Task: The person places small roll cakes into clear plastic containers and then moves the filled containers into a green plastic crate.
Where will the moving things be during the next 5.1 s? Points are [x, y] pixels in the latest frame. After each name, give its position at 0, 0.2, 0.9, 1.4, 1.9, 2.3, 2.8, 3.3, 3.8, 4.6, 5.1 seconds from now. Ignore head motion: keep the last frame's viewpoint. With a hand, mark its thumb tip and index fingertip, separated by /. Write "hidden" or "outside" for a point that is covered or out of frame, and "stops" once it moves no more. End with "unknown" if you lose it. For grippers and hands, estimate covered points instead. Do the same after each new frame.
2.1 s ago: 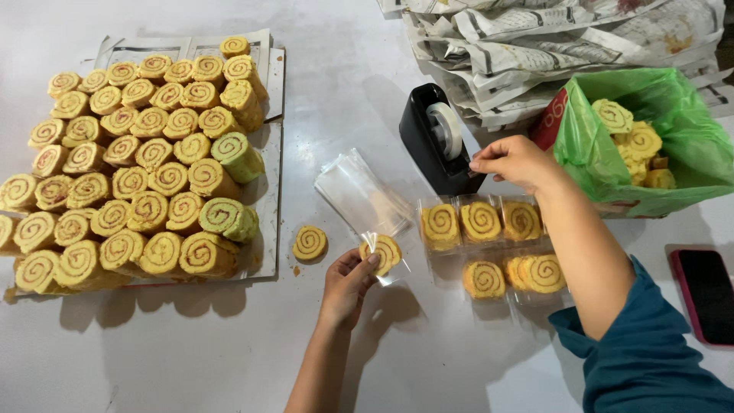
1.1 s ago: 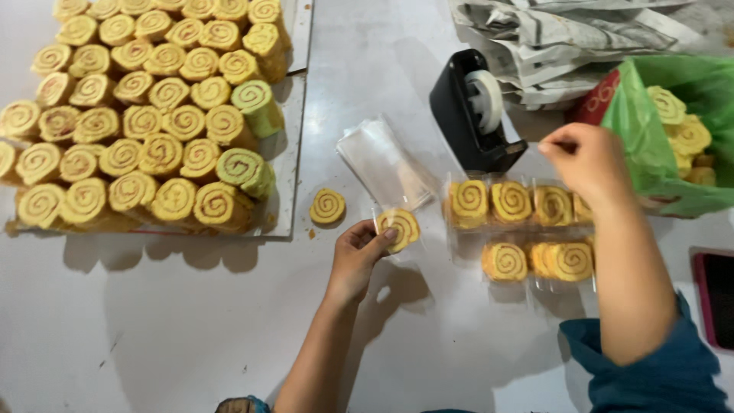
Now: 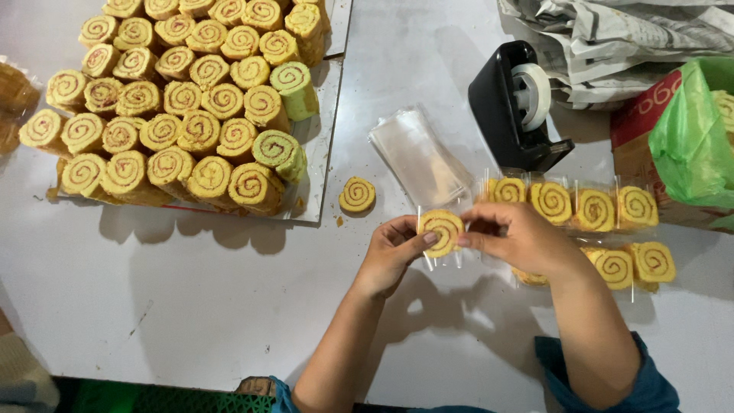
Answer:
wrapped roll cake slice: [440, 232] [443, 235] [541, 267] [548, 264] stops
yellow roll cake slice: [357, 195] [357, 195] [357, 195] [357, 195] [357, 195] [357, 195] [357, 195] [357, 195] [359, 197] [366, 197] [387, 176]
clear plastic wrapper: hidden hidden hidden hidden hidden [415, 158] [406, 212] [369, 225] [298, 230] [309, 227] [296, 232]
left hand: [439, 233]/[436, 227] [440, 237]/[436, 231] [541, 275]/[521, 273] [485, 248]/[460, 256] [433, 199]/[435, 201] [432, 175]/[434, 170] [396, 194]/[417, 198] [343, 223]/[355, 180] [282, 235]/[282, 197] [297, 229]/[297, 193] [291, 241]/[286, 203]
right hand: [458, 239]/[451, 222] [488, 251]/[475, 236] [541, 335]/[536, 302] [539, 315]/[548, 277] [514, 328]/[514, 291] [521, 329]/[516, 291] [492, 286]/[495, 226] [394, 204]/[398, 203] [356, 218]/[365, 166] [365, 210]/[376, 160] [391, 170]/[391, 162]

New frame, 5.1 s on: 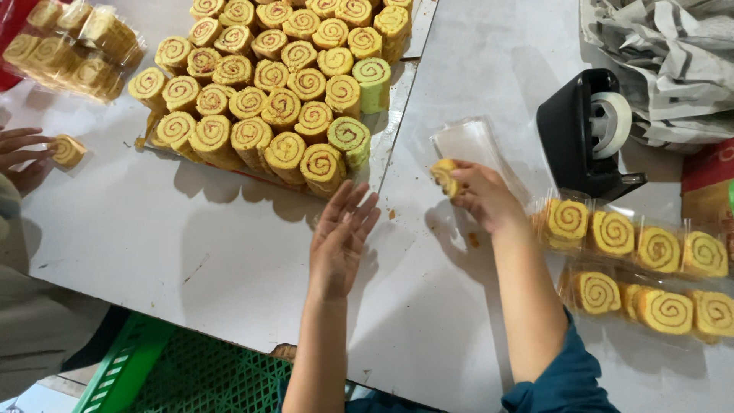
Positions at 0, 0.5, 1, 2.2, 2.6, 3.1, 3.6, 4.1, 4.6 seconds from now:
yellow roll cake slice: [445, 177] [442, 187] [457, 177] [441, 199] [436, 201] [430, 202] [428, 202] [434, 196] [439, 228]
clear plastic wrapper: [354, 212] [411, 210] [432, 205] [443, 208] [437, 207] [430, 208] [430, 204] [435, 203] [439, 231]
left hand: [349, 219]/[349, 184] [406, 196]/[426, 171] [422, 186]/[450, 167] [431, 195]/[434, 190] [442, 200]/[436, 186] [439, 198]/[431, 187] [439, 197]/[429, 188] [443, 202]/[438, 187] [441, 248]/[430, 189]
right hand: [452, 170]/[449, 164] [428, 206]/[472, 154] [442, 195]/[494, 154] [447, 194]/[455, 178] [445, 202]/[450, 184] [457, 191]/[471, 171] [453, 199]/[460, 205] [434, 217]/[448, 208] [445, 239]/[445, 220]

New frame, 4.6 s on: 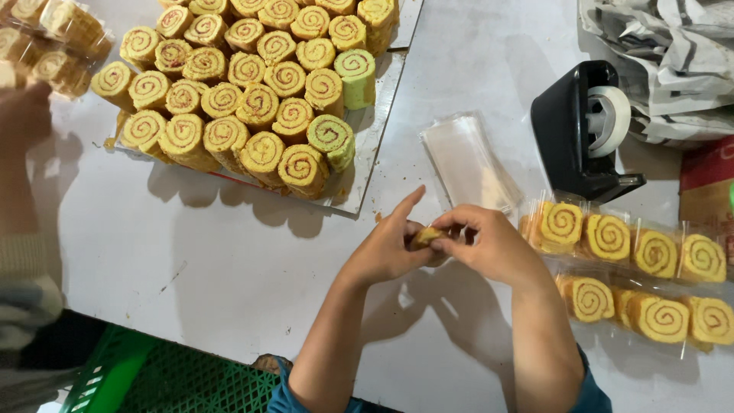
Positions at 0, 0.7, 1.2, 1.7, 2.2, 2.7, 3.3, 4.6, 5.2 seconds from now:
yellow roll cake slice: [428, 236] [425, 206] [427, 205] [430, 211] [471, 241] [456, 233] [450, 229] [462, 239] [511, 299]
clear plastic wrapper: [428, 239] [425, 209] [427, 207] [430, 214] [471, 246] [455, 235] [449, 231] [461, 241] [511, 299]
left hand: [431, 257]/[420, 193] [430, 209]/[423, 199] [430, 203]/[423, 194] [432, 210]/[425, 207] [470, 239]/[469, 237] [452, 230]/[451, 230] [445, 226]/[445, 227] [473, 245]/[464, 234] [513, 299]/[517, 290]
right hand: [434, 248]/[435, 228] [423, 222]/[431, 204] [432, 210]/[437, 203] [465, 201]/[468, 198] [656, 171]/[652, 164] [618, 170]/[621, 175] [619, 190]/[620, 203] [479, 248]/[505, 190] [530, 332]/[509, 340]

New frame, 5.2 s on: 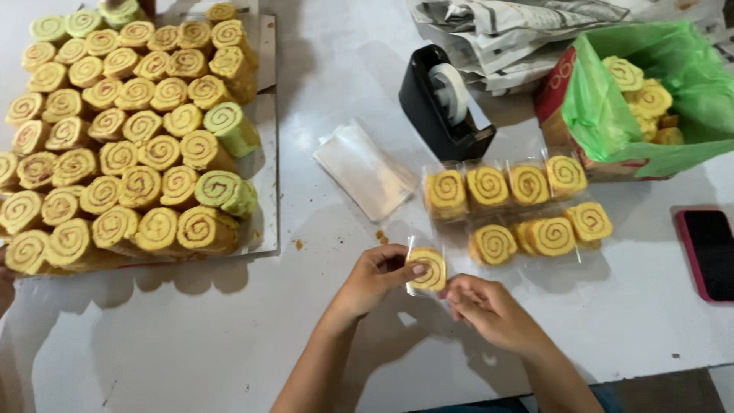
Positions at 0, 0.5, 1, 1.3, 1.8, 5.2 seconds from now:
yellow roll cake slice: [425, 270] [497, 247] [493, 252] [496, 250] [502, 256] hidden
clear plastic wrapper: [425, 270] [497, 249] [493, 255] [496, 253] [502, 259] hidden
stack of wrapped cake slices: [491, 245] [491, 245] [494, 246] [493, 245] [497, 251] outside
stack of wrapped cake slices: [588, 224] [588, 224] [586, 224] [582, 224] [575, 232] hidden
left hand: [424, 269]/[427, 260] [496, 251]/[468, 256] [493, 254]/[468, 252] [501, 255]/[464, 244] [523, 251]/[476, 246] [289, 411]/[287, 409]
right hand: [449, 292]/[442, 306] [566, 287]/[560, 284] [614, 208]/[605, 211] [581, 216]/[569, 223] [573, 226]/[570, 225] unknown

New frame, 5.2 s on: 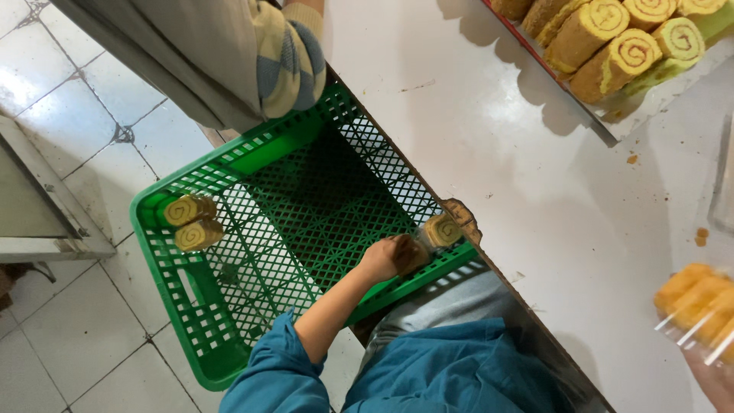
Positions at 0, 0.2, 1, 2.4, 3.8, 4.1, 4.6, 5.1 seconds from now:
stack of wrapped cake slices: hidden hidden [585, 261] [369, 257] [437, 210] [436, 209] stops
left hand: [416, 250]/[409, 246] [408, 237]/[402, 228] [414, 253]/[410, 234] [380, 274]/[372, 248] [435, 203]/[434, 190] [441, 196]/[435, 192] [437, 192]/[435, 185] [377, 219]/[379, 201]

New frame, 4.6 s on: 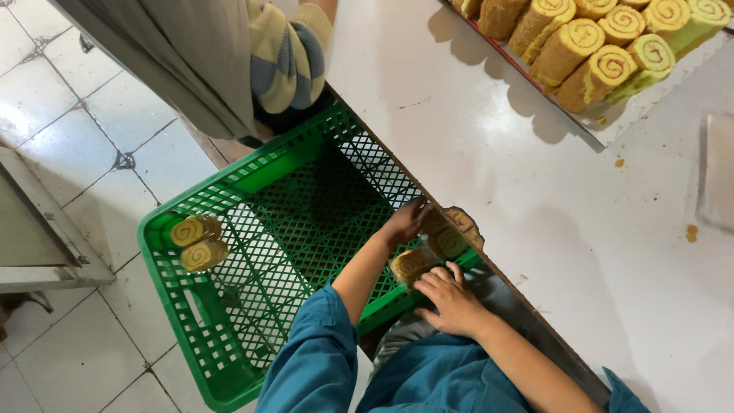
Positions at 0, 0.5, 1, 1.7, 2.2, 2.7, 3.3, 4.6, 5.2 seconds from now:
stack of wrapped cake slices: hidden hidden outside outside outside [372, 243] [398, 250] stops
left hand: [435, 206]/[433, 199] [379, 234]/[380, 217] [678, 331]/[686, 318] outside [729, 367]/[667, 282] [371, 249]/[365, 223] [399, 240]/[399, 229] [374, 221]/[380, 215] [402, 250]/[403, 234]
right hand: [417, 314]/[414, 288] [469, 362]/[452, 328] outside outside outside [594, 338]/[535, 321] [569, 311]/[521, 300] [652, 319]/[591, 300] outside

